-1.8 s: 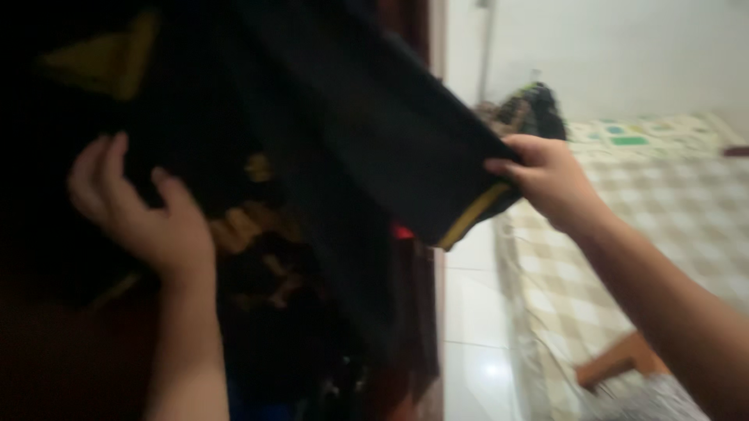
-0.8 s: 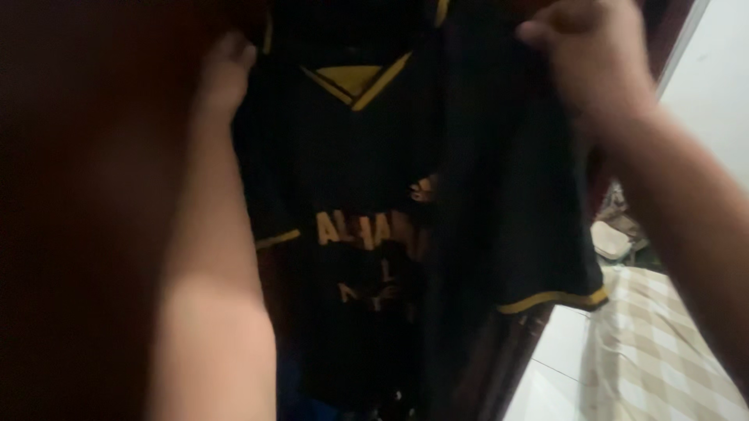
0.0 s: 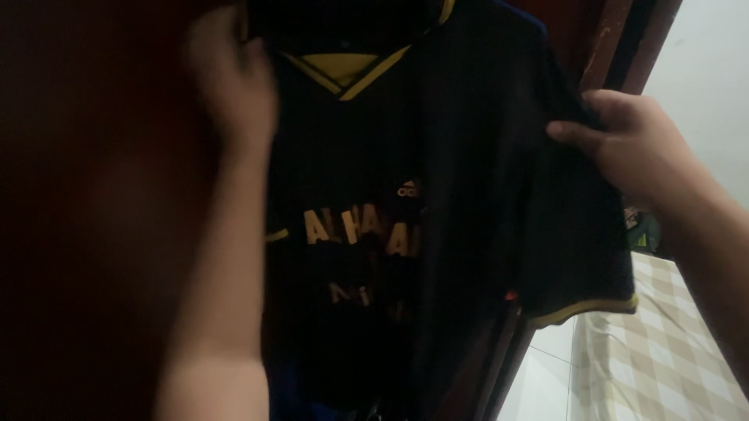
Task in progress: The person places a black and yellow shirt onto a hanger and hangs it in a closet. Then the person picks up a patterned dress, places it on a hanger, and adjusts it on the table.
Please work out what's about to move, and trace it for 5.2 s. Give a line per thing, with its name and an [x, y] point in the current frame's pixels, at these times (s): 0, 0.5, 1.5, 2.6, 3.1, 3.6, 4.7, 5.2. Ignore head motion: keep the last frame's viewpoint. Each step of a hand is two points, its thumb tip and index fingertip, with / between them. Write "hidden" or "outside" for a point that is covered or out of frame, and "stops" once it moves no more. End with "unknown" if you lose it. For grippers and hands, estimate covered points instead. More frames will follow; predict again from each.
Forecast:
black jersey with yellow trim: [398, 210] [366, 182] hidden hidden hidden hidden hidden hidden
black and white speckled dress: [462, 316] [205, 32] [205, 32] hidden hidden hidden hidden hidden
left hand: [261, 58]/[241, 27] [498, 100]/[489, 45] outside outside outside outside unknown
right hand: [556, 130]/[571, 109] [600, 215]/[600, 202] outside outside outside outside unknown

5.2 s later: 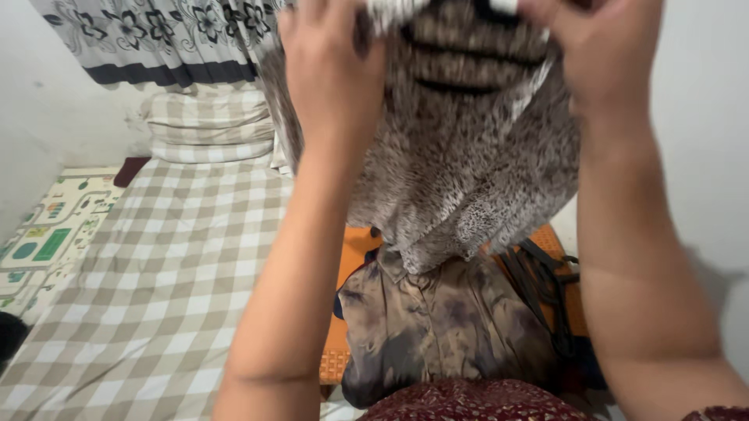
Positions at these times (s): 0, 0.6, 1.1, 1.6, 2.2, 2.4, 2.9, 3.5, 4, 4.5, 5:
left hand: [374, 38]/[358, 20] [388, 234]/[383, 219] [369, 264]/[365, 260] [354, 260]/[355, 263] [375, 272]/[356, 261] [421, 293]/[408, 302] [417, 297]/[417, 296] [419, 306]/[419, 309] [420, 310]/[420, 309] [421, 311]/[421, 311] [424, 316]/[425, 317]

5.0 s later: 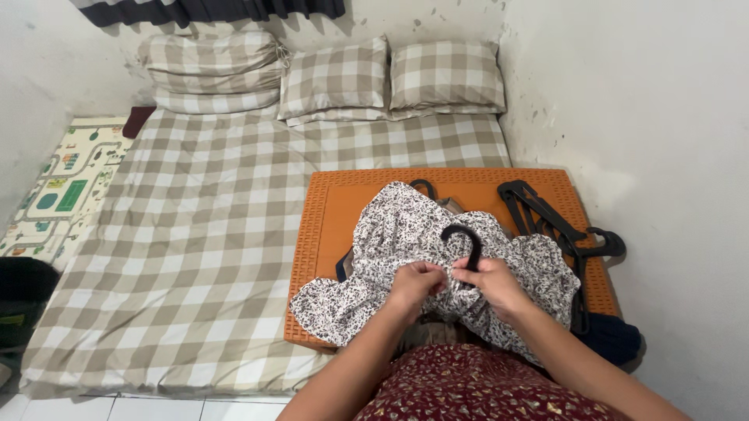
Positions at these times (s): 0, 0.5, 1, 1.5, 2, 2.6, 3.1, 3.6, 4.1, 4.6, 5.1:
left hand: [441, 273]/[442, 274] [390, 249]/[393, 250] [450, 284]/[442, 300] [435, 278]/[432, 285] [436, 280]/[433, 284] [437, 281]/[437, 284] [437, 274]/[439, 276] [428, 276]/[431, 278] [419, 258]/[415, 260] [436, 271]/[434, 277] [435, 261]/[433, 256]
right hand: [453, 272]/[450, 270] [467, 250]/[465, 254] [461, 250]/[459, 252] [466, 256]/[476, 243] [442, 282]/[442, 280] [447, 281]/[443, 283] [445, 277]/[447, 277] [443, 279]/[443, 280] [442, 295]/[447, 287] [444, 280]/[449, 282] [446, 266]/[447, 270]

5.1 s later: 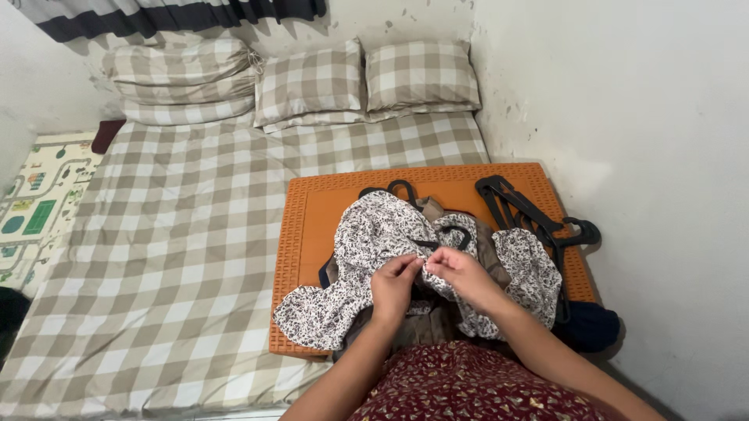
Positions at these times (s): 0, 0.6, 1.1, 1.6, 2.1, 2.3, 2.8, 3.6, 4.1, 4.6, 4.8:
left hand: [417, 264]/[415, 259] [425, 277]/[420, 278] [422, 280]/[418, 278] [418, 281]/[421, 284] [421, 279]/[422, 282] [420, 281]/[419, 284] [420, 281]/[420, 286] [434, 285]/[432, 285] [426, 275]/[426, 276] [417, 280]/[419, 276] [417, 279]/[418, 275]
right hand: [427, 268]/[429, 272] [429, 279]/[429, 279] [428, 280]/[427, 278] [430, 282]/[430, 279] [429, 284]/[430, 283] [430, 285]/[433, 284] [428, 284]/[430, 284] [435, 281]/[432, 279] [432, 277]/[433, 274] [429, 279]/[427, 275] [426, 280]/[424, 275]

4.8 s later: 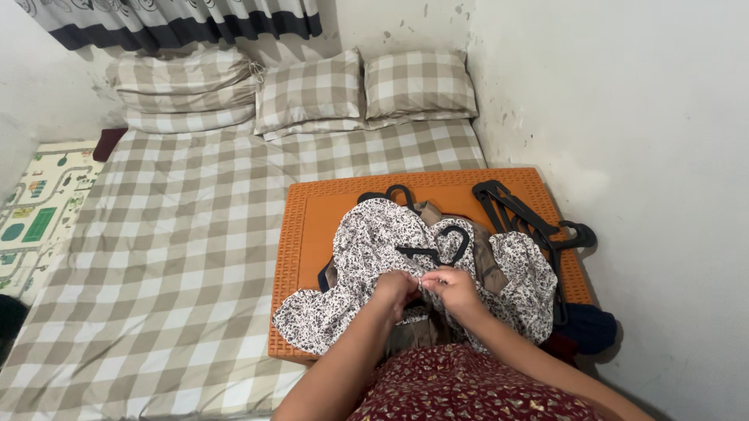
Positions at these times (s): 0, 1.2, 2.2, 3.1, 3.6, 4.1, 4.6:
left hand: [414, 283]/[416, 279] [425, 270]/[421, 268] [422, 276]/[421, 280] [416, 268]/[413, 275] [424, 283]/[421, 287] [423, 284]/[420, 285] [421, 277]/[419, 278]

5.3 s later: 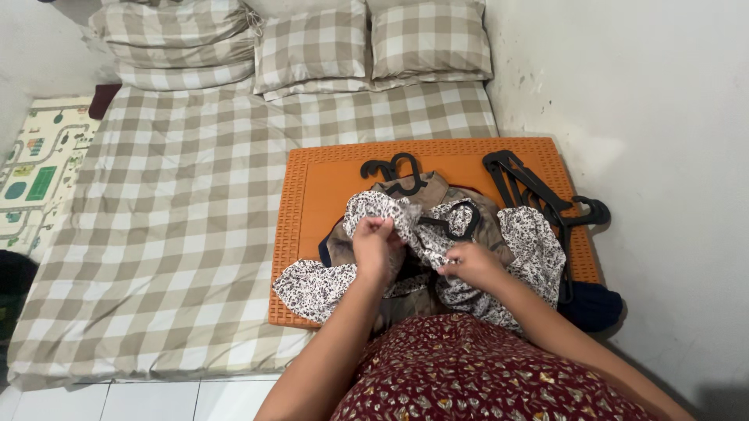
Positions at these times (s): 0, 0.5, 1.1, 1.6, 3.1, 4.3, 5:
left hand: [388, 219]/[384, 223] [428, 228]/[426, 238] [432, 240]/[431, 243] [428, 241]/[427, 244] [386, 235]/[377, 221] [359, 200]/[351, 203] [336, 184]/[330, 185]
right hand: [438, 272]/[446, 268] [448, 232]/[453, 226] [434, 247]/[436, 243] [436, 244]/[435, 241] [463, 238]/[471, 237] [489, 231]/[490, 234] [491, 234]/[493, 236]

